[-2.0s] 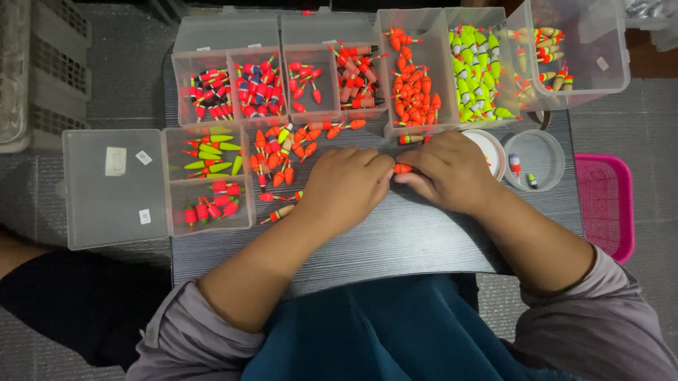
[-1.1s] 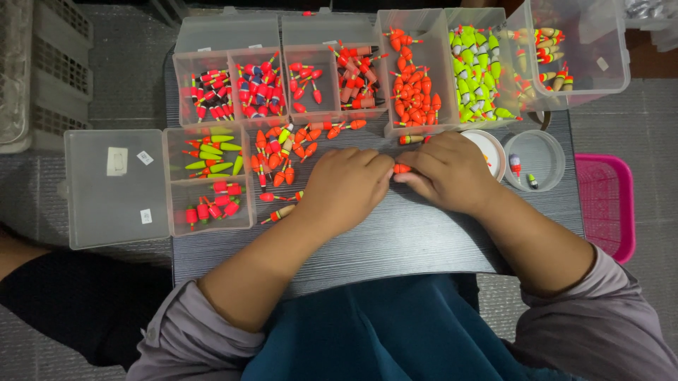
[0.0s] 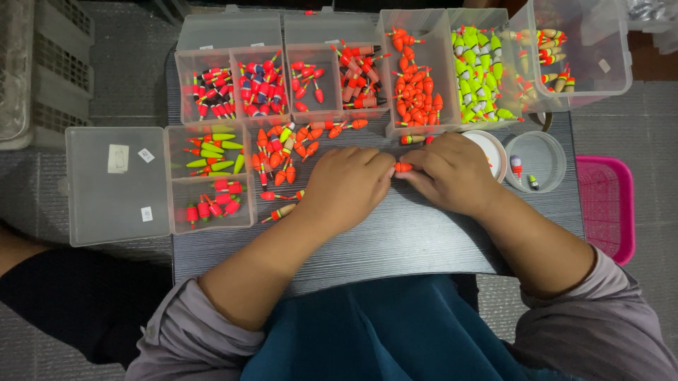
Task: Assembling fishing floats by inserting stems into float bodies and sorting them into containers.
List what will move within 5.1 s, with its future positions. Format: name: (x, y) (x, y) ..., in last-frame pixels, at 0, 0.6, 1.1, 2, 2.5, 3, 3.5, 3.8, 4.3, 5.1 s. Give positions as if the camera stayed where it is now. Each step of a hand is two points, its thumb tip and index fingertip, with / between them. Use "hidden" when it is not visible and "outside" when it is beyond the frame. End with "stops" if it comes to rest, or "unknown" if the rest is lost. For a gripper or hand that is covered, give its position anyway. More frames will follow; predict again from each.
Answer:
orange oval fishing float: (359, 124) (359, 124) (366, 127) (383, 144) (390, 145) (396, 152) (395, 160) stops
left hand: (391, 170)/(386, 167) (339, 145)/(331, 123) (347, 138)/(338, 126) (379, 145)/(374, 132) (387, 157)/(387, 144) (390, 155)/(390, 165) (388, 155)/(388, 171) (390, 158)/(388, 167) (389, 153)/(384, 165) (391, 161)/(389, 159)
right hand: (400, 170)/(404, 155) (435, 122)/(453, 93) (421, 137)/(430, 106) (411, 146)/(415, 126) (399, 149)/(399, 137) (399, 156)/(399, 146) (398, 162)/(399, 151) (398, 164)/(400, 155) (402, 156)/(401, 149) (398, 159)/(401, 153)

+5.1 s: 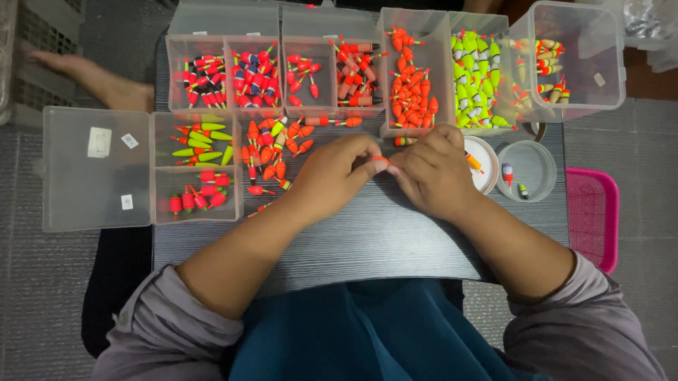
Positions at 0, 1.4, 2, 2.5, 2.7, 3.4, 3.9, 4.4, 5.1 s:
orange oval fishing float: (380, 161) (385, 162) (384, 162) (386, 165) (384, 162) (436, 110) hidden hidden hidden
orange oval fishing float: (305, 146) (305, 146) (305, 146) (305, 146) (305, 146) (345, 161) (377, 173) (388, 165) (390, 162)
left hand: (379, 163)/(377, 162) (380, 161)/(380, 162) (378, 150)/(378, 158) (381, 154)/(377, 165) (381, 162)/(381, 161) (309, 153)/(310, 138) (374, 165)/(375, 159) (380, 160)/(380, 160) (384, 162)/(385, 159)
right hand: (386, 163)/(389, 157) (388, 162)/(390, 156) (388, 165)/(391, 159) (388, 165)/(391, 159) (389, 164)/(391, 158) (440, 121)/(449, 106) (378, 194)/(392, 162) (395, 170)/(400, 163) (396, 160)/(397, 156)

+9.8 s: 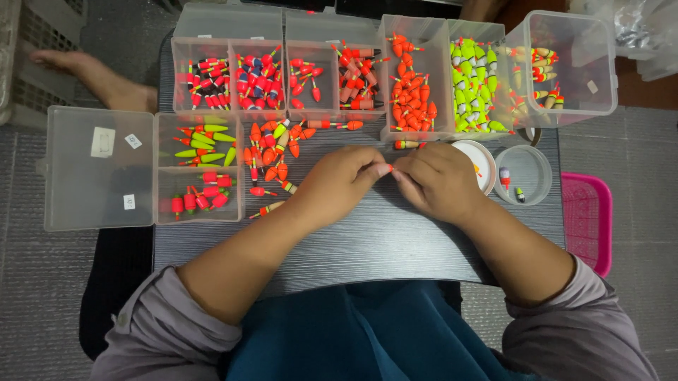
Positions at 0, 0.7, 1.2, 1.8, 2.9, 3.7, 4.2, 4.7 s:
orange oval fishing float: (354, 125) (358, 127) (367, 147) (395, 165) stops
left hand: (381, 166)/(384, 169) (348, 150)/(351, 125) (352, 154)/(362, 138) (380, 170)/(380, 163) (382, 171)/(378, 170) stops
right hand: (395, 171)/(396, 164) (428, 135)/(436, 140) (391, 166)/(395, 155) (393, 169)/(394, 153) (388, 175)/(394, 155) stops

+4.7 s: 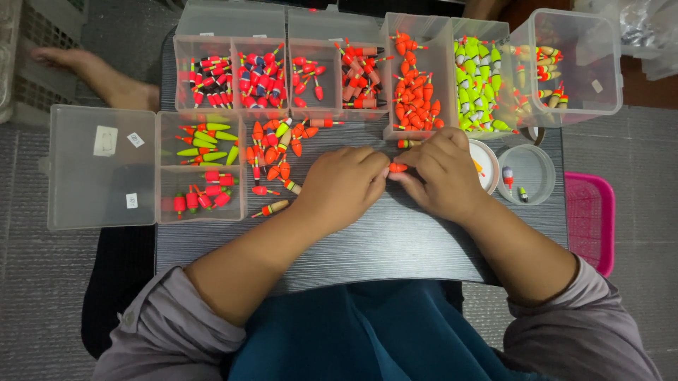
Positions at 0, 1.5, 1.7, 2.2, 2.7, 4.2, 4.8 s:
orange oval fishing float: (397, 167) (402, 168) (402, 168) (440, 125) hidden hidden hidden
orange oval fishing float: (310, 131) (310, 131) (310, 131) (337, 142) (363, 152) (396, 173) (399, 175)
left hand: (384, 169)/(382, 170) (386, 173)/(389, 165) (384, 171)/(390, 165) (323, 138)/(325, 124) (360, 158)/(358, 147) (382, 173)/(382, 173) (382, 175)/(385, 172)
right hand: (391, 174)/(396, 157) (392, 173)/(398, 158) (393, 174)/(400, 160) (432, 141)/(442, 120) (395, 165)/(405, 135) (388, 178)/(397, 165) (387, 179)/(397, 166)

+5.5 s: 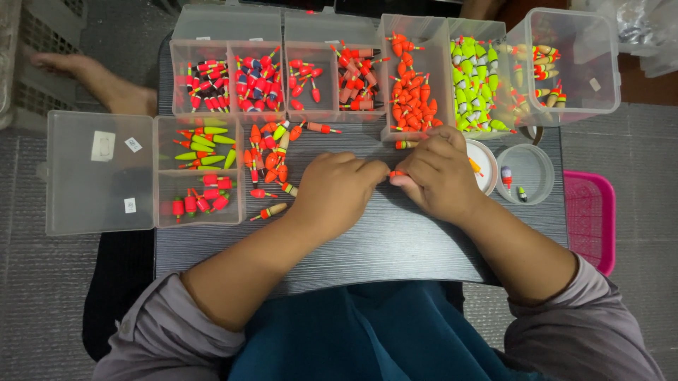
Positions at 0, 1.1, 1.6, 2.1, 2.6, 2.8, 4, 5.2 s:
long pink and orange float: (319, 128) (319, 128) (351, 148) (384, 168) (389, 166) stops
left hand: (375, 175)/(382, 175) (378, 178)/(381, 165) (327, 139)/(330, 129) (383, 182)/(388, 154) (386, 173)/(382, 166) (384, 169)/(381, 169) (389, 176)/(392, 162) (388, 179)/(391, 160)
right hand: (387, 178)/(399, 171) (388, 178)/(397, 165) (419, 143)/(438, 109) (384, 182)/(388, 160) (395, 170)/(394, 161) (396, 171)/(396, 160) (401, 169)/(402, 163) (398, 169)/(401, 164)

